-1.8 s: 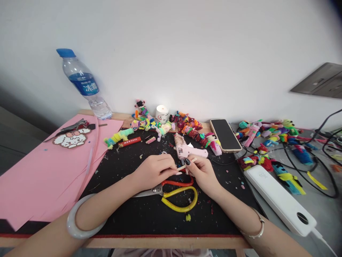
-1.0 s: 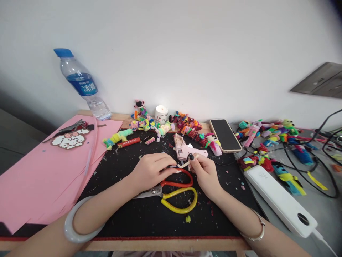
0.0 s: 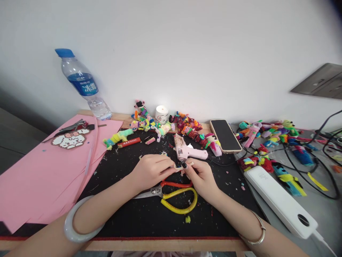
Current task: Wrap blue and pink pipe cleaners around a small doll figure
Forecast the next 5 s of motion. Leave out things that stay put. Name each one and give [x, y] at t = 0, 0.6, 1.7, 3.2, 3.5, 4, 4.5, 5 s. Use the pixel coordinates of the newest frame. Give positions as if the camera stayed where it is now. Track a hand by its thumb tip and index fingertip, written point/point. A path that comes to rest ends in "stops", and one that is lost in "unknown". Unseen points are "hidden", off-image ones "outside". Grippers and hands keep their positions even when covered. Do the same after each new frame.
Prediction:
pale pink pipe cleaner piece: [180, 168] [180, 170] [179, 161] [179, 169] [178, 169] [178, 164] [179, 166] [181, 169]
left hand: [175, 170]/[174, 168] [175, 172]/[178, 173] [173, 159]/[175, 160] [174, 170]/[178, 167] [174, 171]/[179, 174] [175, 162]/[176, 163] [178, 164]/[175, 169] [181, 174]/[179, 174]

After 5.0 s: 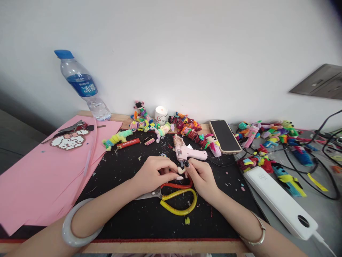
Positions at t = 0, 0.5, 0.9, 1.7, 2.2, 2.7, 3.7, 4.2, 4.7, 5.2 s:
pale pink pipe cleaner piece: [181, 170] [179, 171] [179, 174] [180, 170] [180, 167] [180, 171] [183, 169] [179, 170] [179, 177] [180, 168]
left hand: [180, 175]/[178, 175] [176, 172]/[173, 172] [175, 176]/[171, 178] [175, 176]/[172, 178] [174, 167]/[176, 169] [175, 172]/[178, 176] [181, 171]/[179, 174] [179, 167]/[178, 174] [181, 177]/[174, 183] [181, 172]/[180, 177]
right hand: [186, 164]/[188, 178] [182, 170]/[188, 183] [182, 169]/[188, 182] [181, 171]/[188, 183] [184, 168]/[187, 180] [184, 171]/[187, 183] [187, 165]/[190, 177] [184, 170]/[185, 180] [181, 171]/[185, 183] [184, 167]/[186, 179]

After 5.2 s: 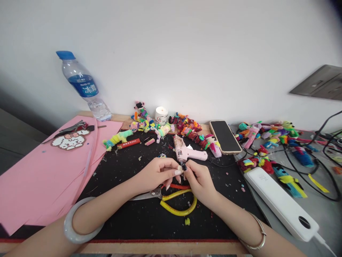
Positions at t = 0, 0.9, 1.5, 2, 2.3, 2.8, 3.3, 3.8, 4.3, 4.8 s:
pink hot glue gun: [186, 153] [186, 153] [186, 153] [186, 153] [186, 153] [186, 153] [185, 151] [190, 147] [187, 149] [187, 149]
pale pink pipe cleaner piece: [180, 168] hidden hidden hidden hidden [176, 173] [160, 144] [160, 143] [166, 152] [162, 150]
left hand: [181, 172]/[180, 177] [179, 187]/[171, 191] [176, 184]/[171, 188] [176, 187]/[170, 191] [176, 183]/[171, 188] [176, 174]/[170, 178] [160, 145]/[159, 150] [161, 146]/[161, 149] [165, 154]/[163, 160] [162, 148]/[161, 148]
right hand: [184, 168]/[186, 179] [179, 181]/[180, 190] [175, 185]/[177, 186] [174, 191]/[174, 191] [173, 186]/[177, 186] [183, 172]/[180, 170] [193, 159]/[190, 147] [191, 155]/[188, 151] stops

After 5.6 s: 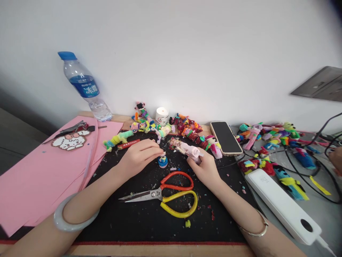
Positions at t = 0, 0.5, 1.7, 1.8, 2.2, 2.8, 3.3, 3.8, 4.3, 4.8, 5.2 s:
pink hot glue gun: [188, 149] [186, 150] [186, 150] [186, 150] [187, 150] [186, 150] [186, 150] [187, 151] [185, 152] [184, 155] [178, 153]
small blue pipe-cleaner doll: [163, 162] [163, 162] [163, 162] [163, 162] [163, 162] [163, 162] [163, 162] [163, 156] [160, 152] [160, 153] [166, 165]
pale pink pipe cleaner piece: [164, 154] [164, 157] [163, 157] [163, 157] [163, 157] [163, 157] [163, 157] [163, 152] [164, 151] [164, 149] [172, 162]
left hand: [159, 155]/[164, 154] [158, 158]/[164, 160] [161, 152]/[162, 145] [160, 150]/[160, 146] [159, 147]/[156, 149] [157, 144]/[157, 147] [165, 157]/[166, 148] [166, 162]/[170, 147] [162, 155]/[168, 146] [164, 157]/[168, 144] [171, 171]/[175, 153]
right hand: [190, 157]/[187, 153] [190, 157]/[186, 153] [190, 158]/[186, 153] [190, 158]/[186, 154] [190, 158]/[187, 154] [190, 158]/[187, 154] [190, 158]/[187, 154] [190, 158]/[187, 154] [190, 159]/[187, 150] [193, 160]/[188, 148] [188, 166]/[180, 156]

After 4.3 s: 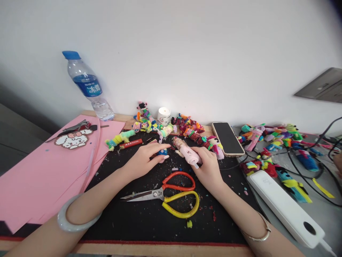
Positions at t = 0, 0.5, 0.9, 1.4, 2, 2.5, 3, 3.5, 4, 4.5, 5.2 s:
small blue pipe-cleaner doll: [163, 152] [163, 152] [170, 164] [171, 169] [172, 168] [173, 166] [174, 165] [174, 166] [175, 167] [174, 167] [172, 163]
pale pink pipe cleaner piece: [166, 151] [166, 150] [175, 163] [177, 167] [177, 167] [179, 165] [180, 164] [180, 165] [180, 165] [179, 164] [178, 162]
left hand: [165, 155]/[170, 147] [166, 158]/[171, 144] [173, 171]/[177, 154] [176, 176]/[179, 158] [176, 176]/[180, 159] [176, 173]/[180, 160] [175, 171]/[181, 160] [176, 173]/[181, 159] [176, 171]/[183, 165] [174, 170]/[181, 166] [172, 168]/[178, 159]
right hand: [192, 159]/[189, 151] [195, 161]/[190, 149] [190, 166]/[183, 156] [186, 171]/[177, 165] [186, 170]/[178, 167] [187, 167]/[179, 166] [187, 167]/[179, 165] [187, 167]/[182, 166] [187, 166]/[182, 167] [188, 167]/[180, 167] [190, 168]/[182, 158]

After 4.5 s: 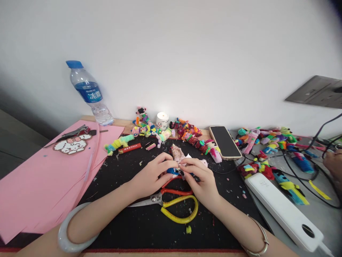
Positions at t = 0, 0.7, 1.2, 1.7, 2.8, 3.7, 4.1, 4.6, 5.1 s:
pink hot glue gun: [180, 154] [180, 154] [180, 154] [180, 154] [183, 160] [188, 159] stops
small blue pipe-cleaner doll: [173, 171] [171, 167] [173, 169] [168, 163] [161, 153] [161, 155] [160, 153] [161, 154] [161, 156]
pale pink pipe cleaner piece: [178, 167] [176, 165] [178, 169] [174, 162] [165, 151] [166, 154] [165, 152] [165, 153] [166, 155]
left hand: [172, 174]/[179, 169] [170, 171]/[176, 163] [172, 173]/[176, 165] [169, 167]/[171, 157] [162, 157]/[165, 150] [163, 158]/[167, 152] [161, 157]/[165, 150] [162, 158]/[165, 151] [163, 159]/[166, 154]
right hand: [186, 171]/[178, 170] [188, 171]/[180, 162] [183, 172]/[177, 167] [195, 156]/[190, 155] [191, 167]/[185, 155] [184, 166]/[190, 166] stops

